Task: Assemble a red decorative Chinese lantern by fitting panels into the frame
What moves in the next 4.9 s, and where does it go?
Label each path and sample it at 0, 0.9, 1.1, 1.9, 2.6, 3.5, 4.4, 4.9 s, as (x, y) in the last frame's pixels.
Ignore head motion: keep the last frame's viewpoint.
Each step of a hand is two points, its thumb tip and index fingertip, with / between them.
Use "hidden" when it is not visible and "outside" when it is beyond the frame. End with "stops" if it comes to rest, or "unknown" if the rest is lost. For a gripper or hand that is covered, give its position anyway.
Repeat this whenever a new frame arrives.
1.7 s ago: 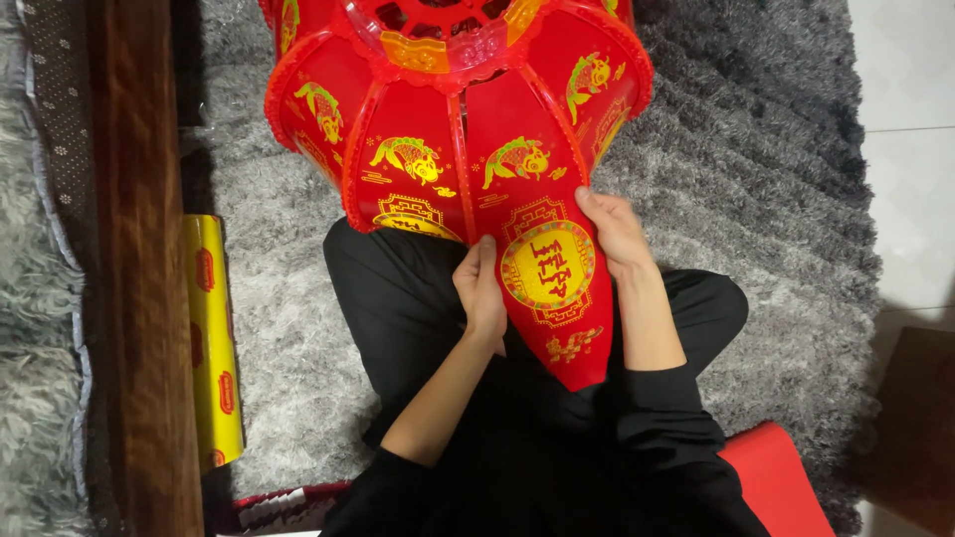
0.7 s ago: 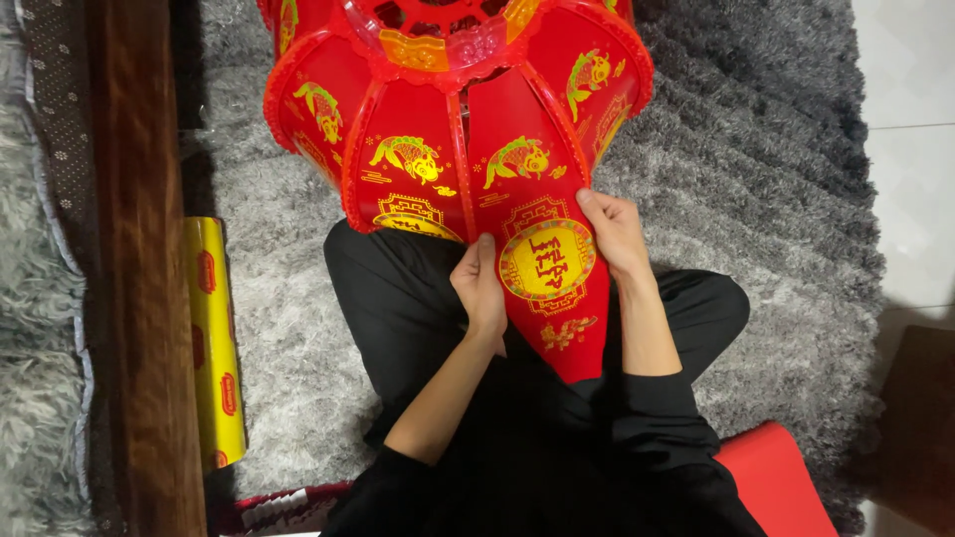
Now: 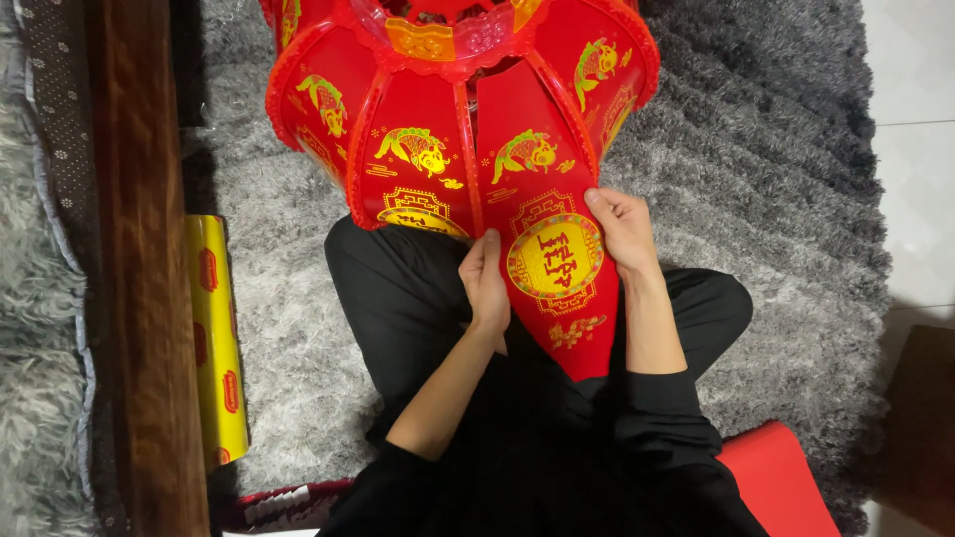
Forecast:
left hand: (493, 233)/(510, 241) (438, 234)/(451, 238) (444, 233)/(458, 249) (441, 244)/(457, 260) (437, 250)/(450, 255) (453, 105)/(453, 64) (456, 102)/(459, 74) (459, 107)/(469, 74)
right hand: (592, 195)/(580, 201) (551, 214)/(541, 223) (555, 217)/(544, 223) (550, 212)/(541, 221) (541, 222)/(532, 230) (547, 226)/(531, 231) (533, 232)/(527, 218) (513, 258)/(514, 248)

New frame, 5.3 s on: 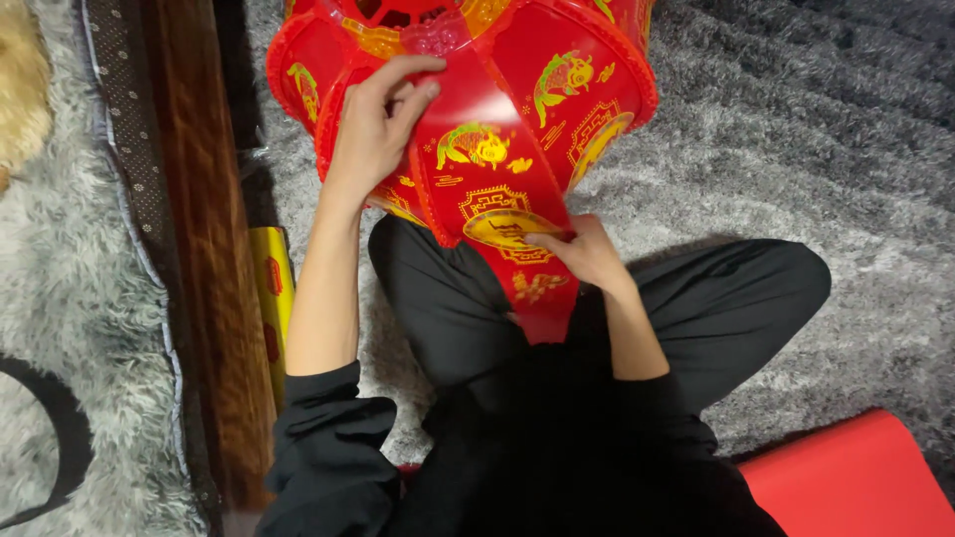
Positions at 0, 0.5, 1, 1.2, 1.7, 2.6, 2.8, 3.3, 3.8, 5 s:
left hand: (434, 89)/(443, 70) (437, 77)/(443, 60) (434, 88)/(438, 71) (441, 91)/(444, 74) (450, 88)/(451, 70) (447, 91)/(449, 69) (448, 90)/(450, 68) (447, 90)/(449, 68) (447, 93)/(448, 69) (485, 111)/(468, 49)
right hand: (536, 241)/(544, 235) (542, 236)/(546, 201) (530, 231)/(538, 203) (524, 230)/(530, 210) (528, 227)/(534, 213) (531, 231)/(537, 216) (527, 231)/(534, 214) (529, 231)/(534, 213) (522, 234)/(528, 211) (521, 222)/(525, 213)

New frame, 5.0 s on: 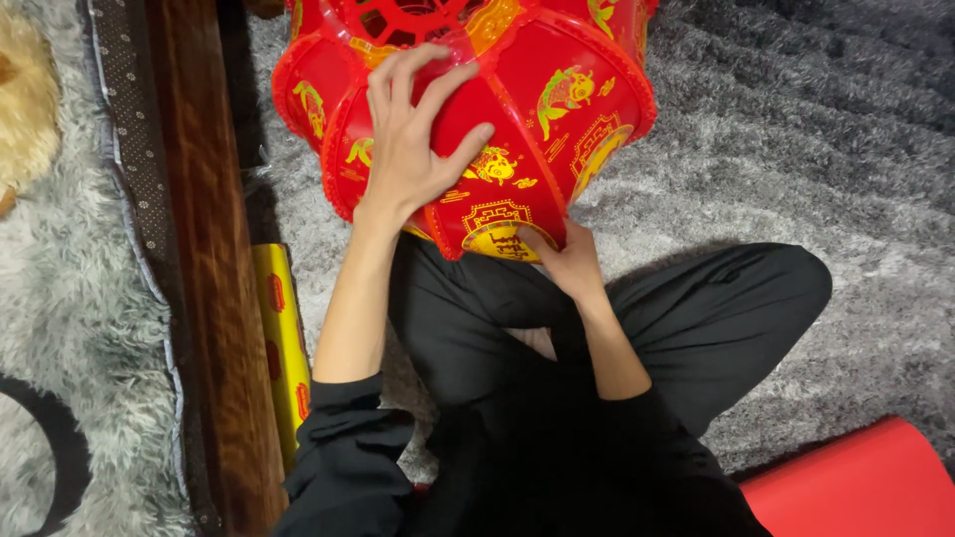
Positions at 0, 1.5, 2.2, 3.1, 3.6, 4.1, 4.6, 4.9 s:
left hand: (490, 129)/(473, 71) (502, 119)/(449, 100) (498, 110)/(445, 108) (500, 115)/(449, 118) (499, 135)/(463, 129) (537, 94)/(506, 93) (542, 57)/(509, 36) (533, 124)/(505, 18)
right hand: (526, 235)/(529, 226) (554, 211)/(543, 242) (540, 227)/(536, 241) (551, 250)/(553, 240) (546, 252)/(549, 250) (591, 218)/(592, 227) (602, 191)/(602, 181) (627, 198)/(629, 185)

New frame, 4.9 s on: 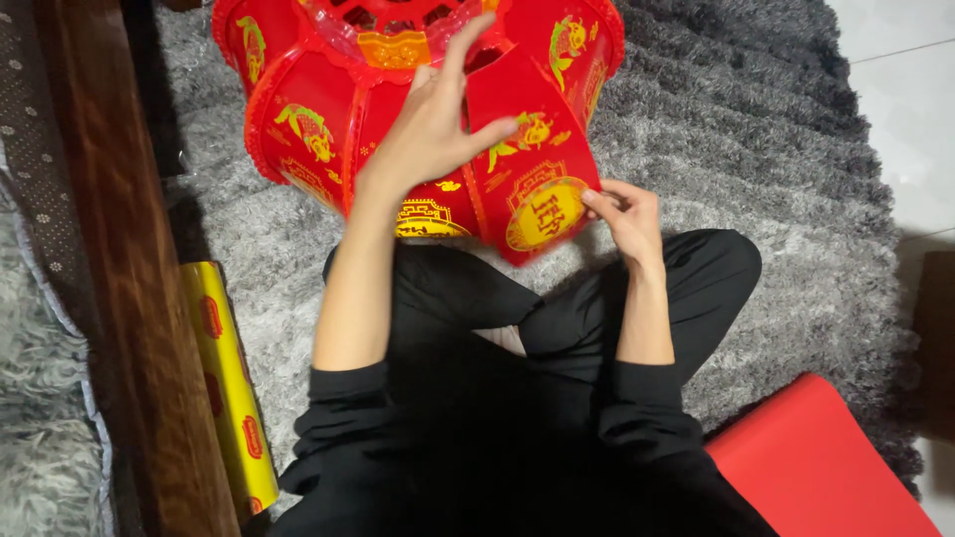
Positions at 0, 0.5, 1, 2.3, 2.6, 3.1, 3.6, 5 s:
left hand: (508, 128)/(483, 23) (495, 129)/(487, 109) (491, 129)/(494, 86) (503, 108)/(499, 81) (508, 112)/(499, 104) (500, 119)/(493, 120) (495, 120)/(491, 107) (494, 132)/(477, 136)
right hand: (589, 198)/(589, 186) (595, 200)/(593, 187) (593, 198)/(589, 187) (600, 183)/(583, 200) (578, 194)/(595, 184) (566, 211)/(597, 179) (575, 199)/(586, 180) (509, 209)/(582, 165)

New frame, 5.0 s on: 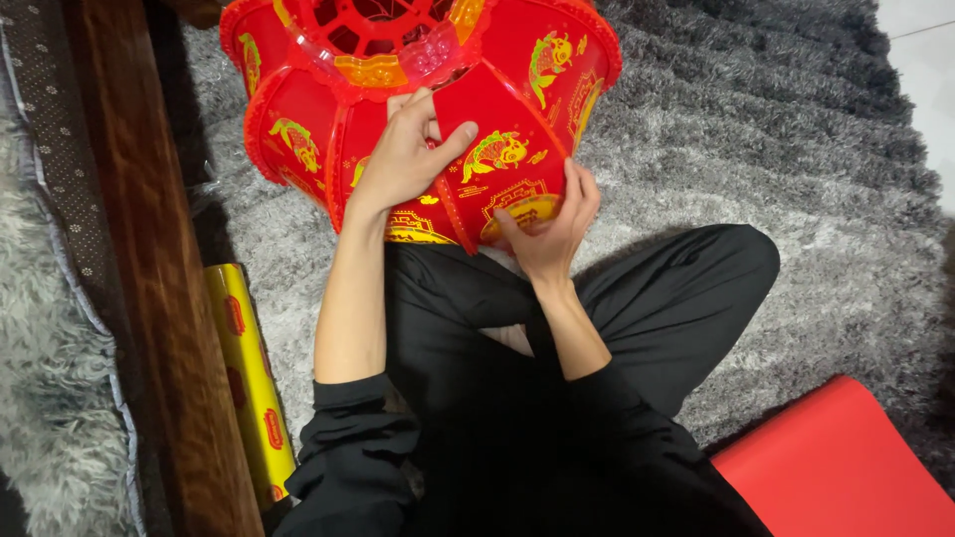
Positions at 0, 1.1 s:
right hand: (495, 210)/(566, 163) (480, 212)/(548, 169)

